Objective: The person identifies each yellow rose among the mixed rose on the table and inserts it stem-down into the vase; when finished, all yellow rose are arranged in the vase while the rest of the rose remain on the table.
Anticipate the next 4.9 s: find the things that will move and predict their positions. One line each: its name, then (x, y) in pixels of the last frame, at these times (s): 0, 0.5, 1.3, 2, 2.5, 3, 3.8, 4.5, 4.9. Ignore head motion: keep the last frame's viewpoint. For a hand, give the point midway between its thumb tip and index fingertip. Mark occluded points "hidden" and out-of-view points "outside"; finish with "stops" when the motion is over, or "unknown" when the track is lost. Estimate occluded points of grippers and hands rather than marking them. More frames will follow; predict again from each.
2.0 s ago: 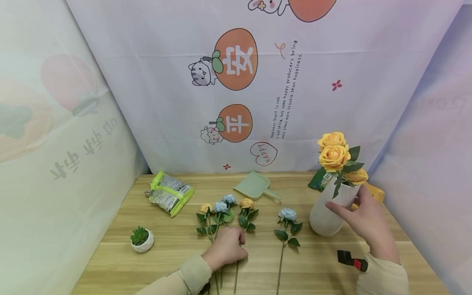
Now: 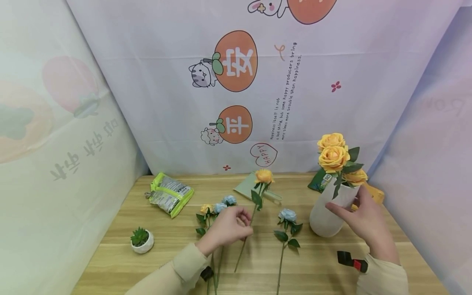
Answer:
yellow rose: (257, 201) (263, 152) (291, 139) (320, 128) (323, 134) (320, 147) (327, 164) (335, 169) (341, 172)
left hand: (256, 227) (281, 184) (327, 159) (336, 158) (338, 171) (348, 177) (353, 173) (346, 175) (346, 180)

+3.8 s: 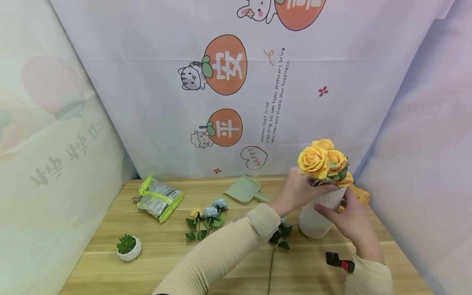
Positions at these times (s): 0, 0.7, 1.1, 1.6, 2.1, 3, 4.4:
yellow rose: (315, 166) (323, 171) (329, 174) stops
left hand: (339, 175) (333, 178) (333, 183) (318, 195) (261, 210) (203, 242) (209, 258)

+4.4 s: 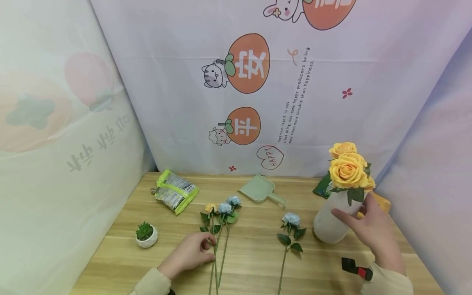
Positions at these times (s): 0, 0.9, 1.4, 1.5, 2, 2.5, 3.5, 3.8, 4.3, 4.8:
yellow rose: (212, 222) (209, 223) (208, 224) (208, 224) (205, 223) (205, 213) (221, 188) (241, 167) (276, 140) (297, 124)
left hand: (221, 252) (219, 250) (216, 252) (215, 252) (215, 249) (214, 237) (236, 212) (258, 192) (298, 165) (324, 149)

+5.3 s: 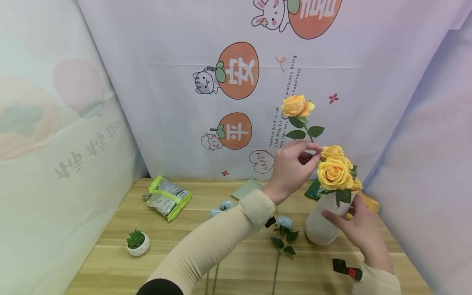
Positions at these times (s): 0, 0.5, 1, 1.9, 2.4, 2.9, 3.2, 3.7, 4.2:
yellow rose: (305, 128) (313, 141) (321, 148) (316, 150) (321, 152) stops
left hand: (326, 153) (331, 165) (333, 178) (331, 176) (334, 180) (334, 186) (332, 189) (321, 188) (292, 196)

